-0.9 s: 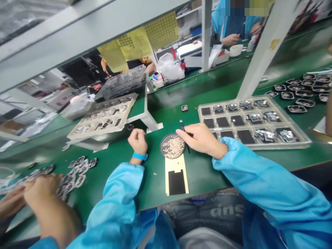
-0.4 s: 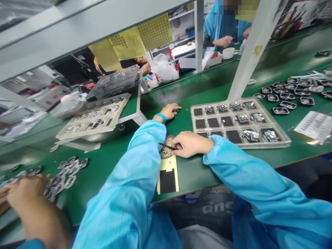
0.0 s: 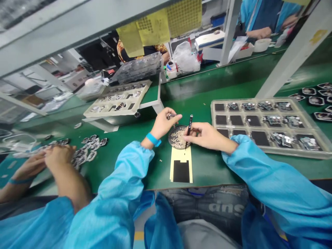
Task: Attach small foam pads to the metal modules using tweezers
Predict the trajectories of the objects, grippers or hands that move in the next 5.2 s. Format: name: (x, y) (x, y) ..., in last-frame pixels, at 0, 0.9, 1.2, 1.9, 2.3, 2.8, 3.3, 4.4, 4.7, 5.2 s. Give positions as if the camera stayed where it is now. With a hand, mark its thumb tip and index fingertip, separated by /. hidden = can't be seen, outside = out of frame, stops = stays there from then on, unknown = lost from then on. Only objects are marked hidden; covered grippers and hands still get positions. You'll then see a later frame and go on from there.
black tweezers: (188, 133) (192, 133) (193, 132) (194, 132) (193, 131) (194, 133) (193, 132) (195, 128) (192, 133) (195, 130)
black-rimmed module housing: (170, 116) (167, 142) (169, 142) (169, 141) (167, 139) (167, 138) (166, 139) (170, 136) (172, 137) (174, 138)
left hand: (182, 115)/(176, 115) (179, 139)/(180, 135) (180, 140)/(181, 135) (180, 140)/(181, 135) (178, 141)/(180, 133) (178, 140)/(180, 132) (178, 138)/(180, 132) (179, 140)/(180, 132) (180, 141)/(181, 133) (182, 141)/(182, 133)

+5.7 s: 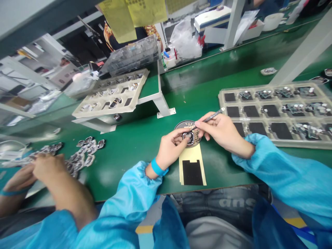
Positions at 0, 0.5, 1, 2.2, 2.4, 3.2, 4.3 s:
black tweezers: (207, 119) (208, 120) (276, 87) (192, 128) (194, 124) stops
black-rimmed module housing: (188, 138) (186, 136) (183, 135) (179, 132) (180, 132) (182, 130) (184, 135)
small circuit board: hidden hidden (267, 93) (182, 141) (184, 133) (184, 131) (186, 135)
left hand: (191, 138)/(190, 131) (187, 134)/(187, 128) (190, 139)/(186, 124) (174, 123)/(181, 125) (174, 125)/(181, 124) (186, 135)/(184, 122) (186, 134)/(186, 130)
right hand: (193, 124)/(197, 124) (205, 109)/(204, 121) (265, 92)/(270, 91) (183, 138)/(187, 140) (185, 132)/(189, 135) (186, 129)/(193, 133) (187, 135)/(189, 133)

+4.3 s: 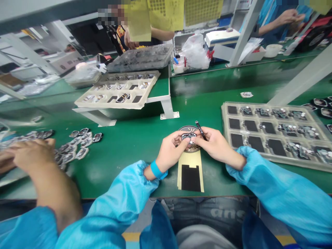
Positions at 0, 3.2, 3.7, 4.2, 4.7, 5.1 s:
black tweezers: (201, 131) (200, 132) (198, 133) (219, 110) (209, 123) (214, 125)
white module housing: (246, 94) (246, 94) (246, 94) (246, 94) (231, 94) (221, 96)
left hand: (191, 139)/(190, 134) (172, 122)/(167, 111) (168, 120)/(163, 111) (172, 120)/(171, 118) (229, 99)/(223, 94) (222, 102)/(215, 95)
right hand: (191, 139)/(193, 138) (196, 134)/(194, 132) (195, 137)/(193, 135) (221, 115)/(215, 114) (206, 126)/(206, 126) (209, 125)/(212, 126)

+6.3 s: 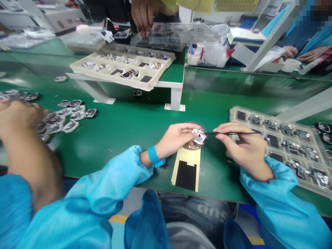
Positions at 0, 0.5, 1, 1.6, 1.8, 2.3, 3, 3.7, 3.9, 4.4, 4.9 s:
black tweezers: (231, 133) (230, 126) (221, 142) (203, 151) (207, 149) (227, 138) (237, 136) (230, 137) (229, 137) (226, 139) (225, 137)
white module housing: (199, 137) (199, 138) (189, 134) (189, 141) (189, 143) (192, 143) stops
left hand: (201, 136)/(202, 129) (201, 137)/(203, 131) (193, 130)/(195, 128) (193, 138)/(197, 136) (192, 139)/(198, 138) (195, 141)/(201, 138) (194, 141)/(201, 137) (194, 141)/(201, 137) (194, 141)/(201, 137) (194, 141)/(201, 137) (197, 138)/(204, 136)
right hand: (216, 137)/(218, 133) (225, 125)/(225, 124) (210, 148)/(212, 143) (194, 158)/(194, 154) (198, 156)/(200, 153) (214, 141)/(216, 138) (219, 137)/(223, 135) (212, 141)/(214, 138) (212, 141)/(214, 139) (210, 142)/(212, 139) (214, 139)/(216, 136)

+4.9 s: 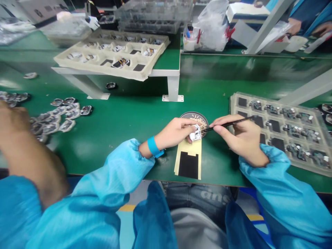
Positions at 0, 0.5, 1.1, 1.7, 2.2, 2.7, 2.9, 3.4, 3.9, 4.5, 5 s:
black tweezers: (227, 124) (315, 89) (277, 98) hidden (273, 51) (231, 104) (234, 101) (229, 105) (225, 109) (217, 108) (211, 113)
white module housing: (195, 133) (192, 125) (191, 126) (191, 130) (189, 131) (189, 131) (189, 131) (189, 131) (186, 128) (184, 111) (193, 115)
small circuit board: (256, 105) (256, 105) (263, 103) hidden (240, 63) (214, 109) (217, 107) (213, 112) (208, 116) (198, 114) (194, 116)
left hand: (198, 128)/(205, 126) (200, 128)/(193, 119) (201, 125)/(195, 125) (206, 124)/(193, 127) (203, 124)/(190, 129) (204, 126)/(192, 129) (203, 126)/(191, 128) (203, 125)/(191, 128) (201, 120)/(190, 124) (182, 104)/(187, 104) (191, 119)/(196, 105)
right hand: (215, 127)/(217, 124) (289, 90)/(281, 96) (267, 99)/(267, 95) unknown

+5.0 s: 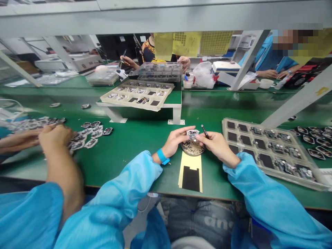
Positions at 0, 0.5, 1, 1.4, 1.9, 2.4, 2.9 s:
black tweezers: (205, 133) (207, 133) (204, 133) (205, 133) (204, 135) (205, 138) (203, 140)
left hand: (191, 137)/(194, 127) (196, 141)/(196, 129) (198, 140)/(197, 132) (198, 138)/(197, 133) (196, 139)/(197, 136) (192, 141)/(197, 136) (192, 141)/(197, 137)
right hand: (196, 136)/(198, 142) (197, 136)/(202, 144) (195, 138)/(198, 135) (196, 139)/(197, 136) (194, 140)/(198, 138) (199, 139)/(198, 137) (197, 141)/(196, 139)

